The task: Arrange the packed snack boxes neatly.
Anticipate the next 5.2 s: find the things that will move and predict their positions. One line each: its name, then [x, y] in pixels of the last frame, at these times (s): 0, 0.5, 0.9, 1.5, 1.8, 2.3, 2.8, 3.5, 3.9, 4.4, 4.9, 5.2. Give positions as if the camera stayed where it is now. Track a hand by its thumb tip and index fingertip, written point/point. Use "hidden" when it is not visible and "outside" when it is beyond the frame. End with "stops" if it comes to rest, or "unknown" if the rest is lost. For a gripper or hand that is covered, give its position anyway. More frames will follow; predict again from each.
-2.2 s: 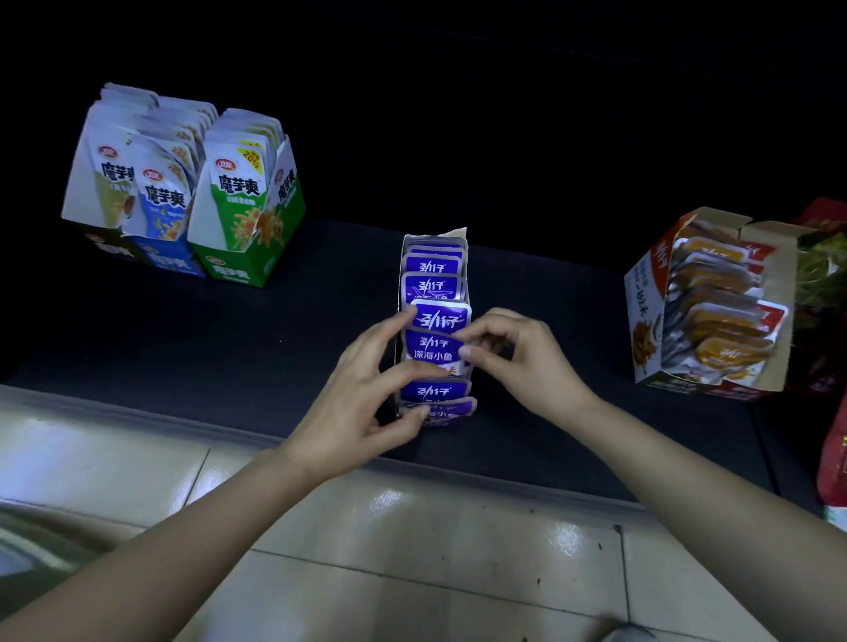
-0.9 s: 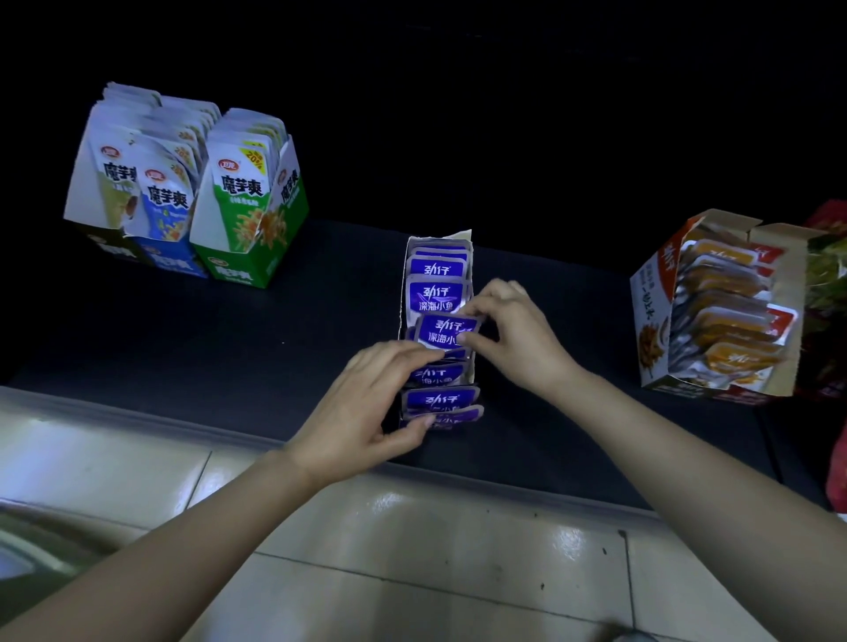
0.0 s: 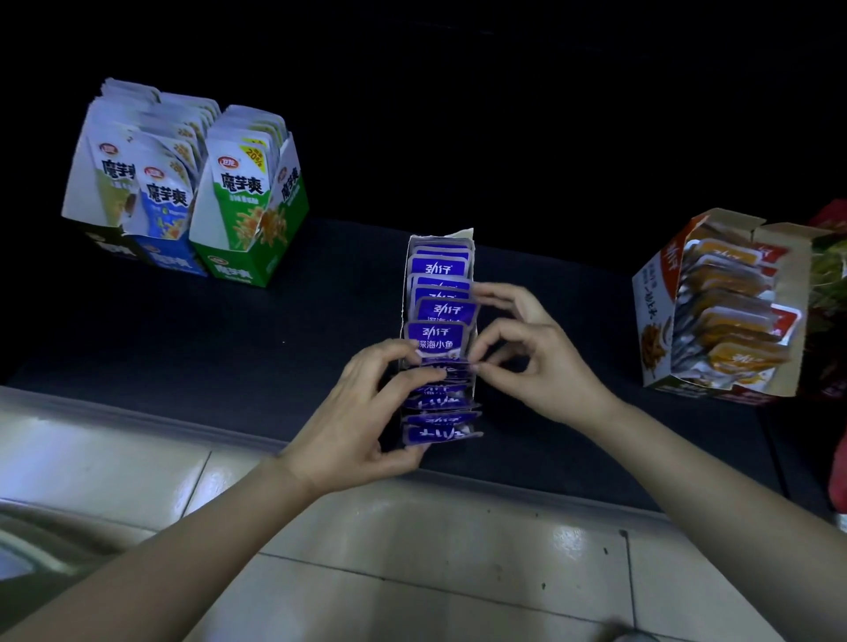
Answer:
left hand: [429, 437]/[437, 367] [432, 436]/[442, 368] [439, 412]/[438, 333] [441, 412]/[446, 326] [441, 408]/[443, 325] [439, 397]/[438, 316] [446, 364]/[403, 269] [431, 323]/[404, 271] [428, 319]/[407, 272] [421, 341]/[395, 289] [428, 334]/[415, 288] [417, 336]/[410, 298]
right hand: [474, 365]/[473, 358] [454, 333]/[455, 312] [470, 327]/[467, 318] [453, 316]/[449, 298] [461, 318]/[455, 286] [448, 298]/[438, 283] [451, 298]/[456, 251] [467, 317]/[481, 268] [442, 329]/[444, 286] [465, 324]/[461, 280] [439, 403]/[447, 300] [439, 400]/[457, 298]

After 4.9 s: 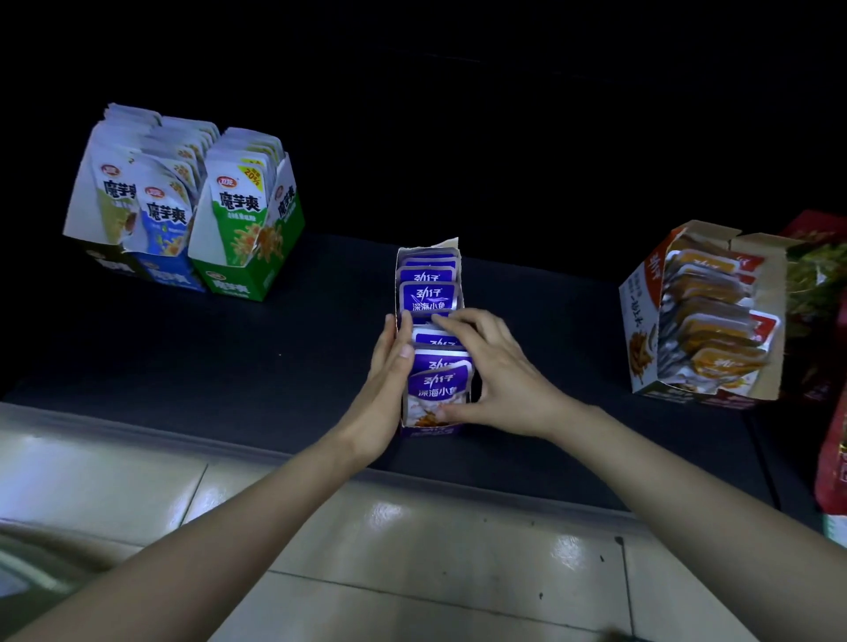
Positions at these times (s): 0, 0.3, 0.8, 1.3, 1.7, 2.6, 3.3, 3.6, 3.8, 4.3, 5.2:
purple box of fish snack packets: [431, 339] [432, 340] [410, 327] [379, 304] stops
left hand: [420, 343]/[407, 299] [409, 345]/[403, 310] [384, 332]/[380, 312] [354, 305]/[350, 263] [359, 300]/[358, 270] [374, 310]/[374, 279] [374, 314]/[378, 288] [375, 314]/[378, 288] [376, 314]/[378, 289] [374, 316]/[378, 291] [372, 326]/[375, 300]
right hand: [432, 411]/[438, 310] [432, 409]/[448, 309] [392, 385]/[417, 309] [375, 335]/[400, 262] [378, 344]/[383, 284] [402, 267]/[395, 223] [401, 274]/[392, 233] [399, 237]/[396, 224] [388, 232]/[388, 218] [391, 276]/[395, 247] [399, 283]/[400, 264]

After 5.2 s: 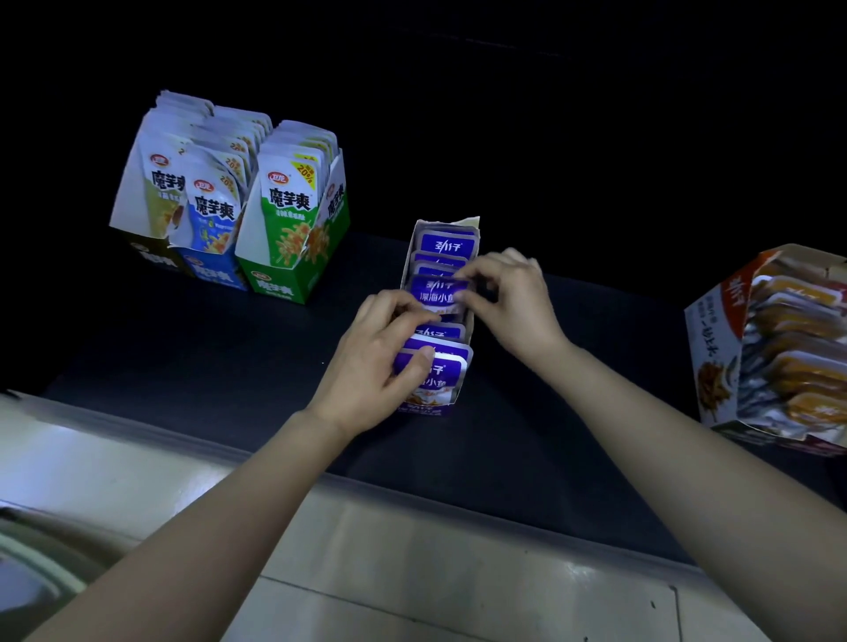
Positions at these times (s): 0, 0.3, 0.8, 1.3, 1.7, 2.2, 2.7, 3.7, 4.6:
purple box of fish snack packets: [437, 318] [437, 317] [438, 318] [436, 318] [436, 318] [438, 317] [437, 317] [436, 318] [430, 341]
left hand: [432, 345]/[432, 314] [431, 342]/[430, 317] [432, 344]/[432, 316] [432, 354]/[436, 319] [433, 354]/[437, 319] [433, 352]/[437, 320] [433, 353]/[436, 320] [433, 357]/[425, 302] [423, 414]/[440, 332]
right hand: [456, 296]/[458, 275] [457, 305]/[444, 285] [468, 290]/[462, 273] [471, 288]/[464, 266] [456, 301]/[464, 266] [459, 301]/[463, 283] [460, 302]/[463, 287] [445, 289]/[440, 282] [438, 300]/[430, 304]

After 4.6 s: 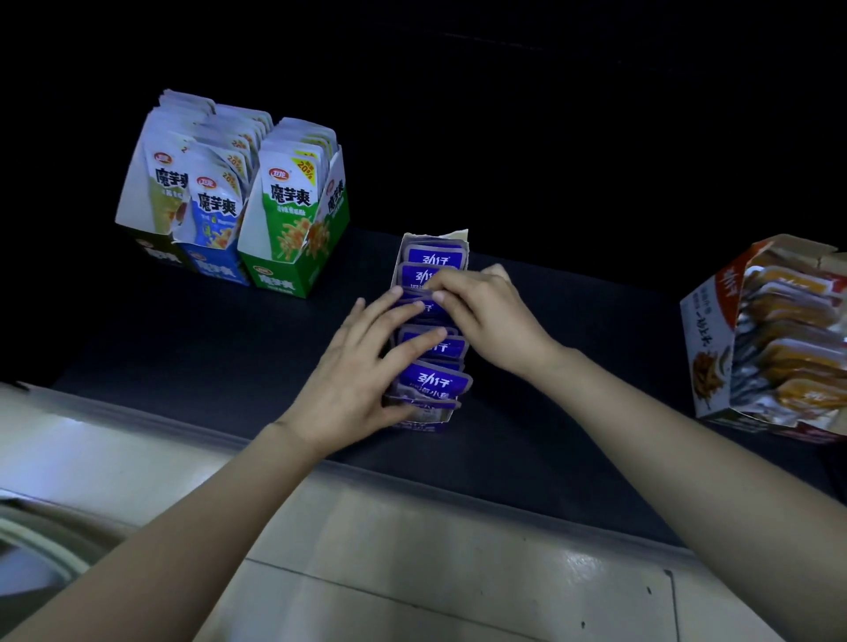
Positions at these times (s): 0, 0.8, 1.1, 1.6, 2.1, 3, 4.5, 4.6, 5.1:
left hand: [421, 403]/[437, 322] [426, 391]/[417, 306] [429, 395]/[398, 298] [427, 379]/[415, 296] [427, 389]/[401, 293] [410, 335]/[399, 289] [397, 354]/[403, 339] [397, 358]/[401, 341] [401, 354]/[413, 339]
right hand: [436, 292]/[428, 296] [422, 331]/[427, 277] [426, 406]/[426, 288] [427, 398]/[436, 281] [457, 358]/[475, 295] [434, 347]/[461, 289] [453, 347]/[458, 317] [447, 349]/[446, 320] [444, 328]/[442, 312]

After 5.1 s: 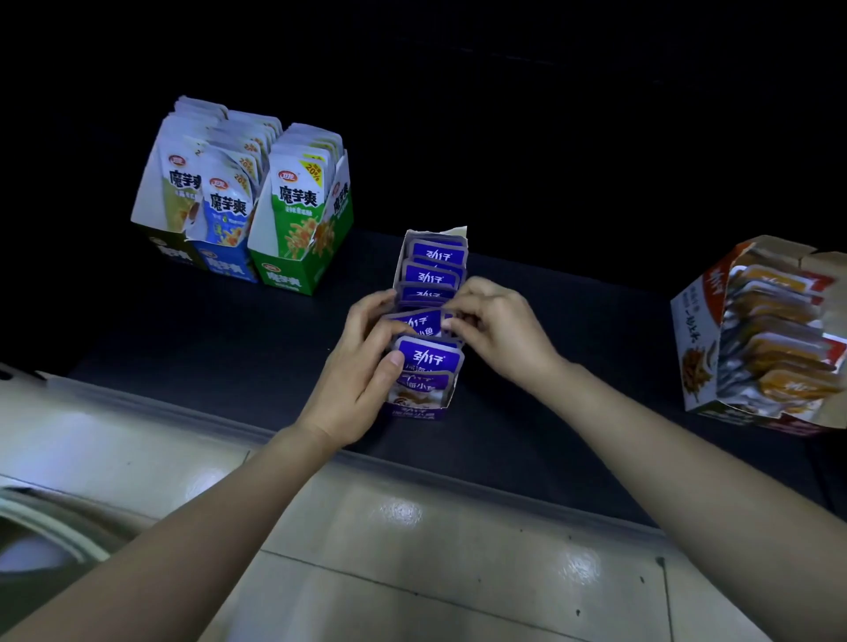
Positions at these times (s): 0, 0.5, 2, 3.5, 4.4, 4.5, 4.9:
left hand: [405, 343]/[415, 331] [414, 340]/[425, 326] [397, 329]/[419, 300] [424, 348]/[423, 314] stops
right hand: [445, 322]/[443, 307] [461, 318]/[448, 310] [407, 393]/[438, 301] [438, 318]/[449, 300] [441, 320]/[438, 299] [440, 324]/[438, 304] [442, 314]/[433, 291]

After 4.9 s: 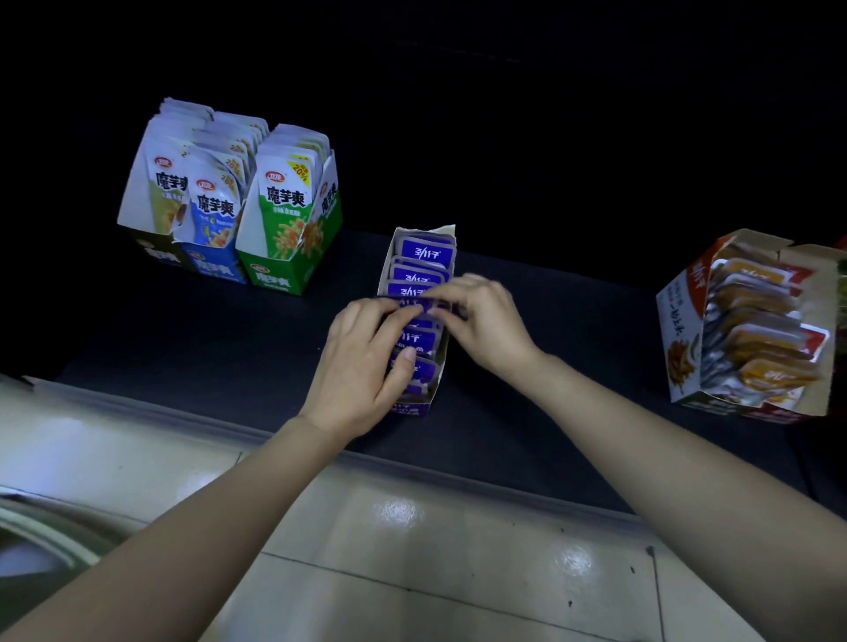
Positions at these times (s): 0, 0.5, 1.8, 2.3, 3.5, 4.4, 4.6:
left hand: [410, 341]/[411, 307] [414, 347]/[419, 300] [418, 306]/[406, 258] [397, 275]/[389, 239] [383, 303]/[377, 273] [399, 342]/[404, 317] [399, 340]/[404, 317]
right hand: [430, 311]/[420, 289] [448, 316]/[427, 297] [436, 291]/[418, 276] [440, 289]/[471, 247] [432, 316]/[449, 281] [446, 308]/[443, 291] [444, 303]/[437, 290]

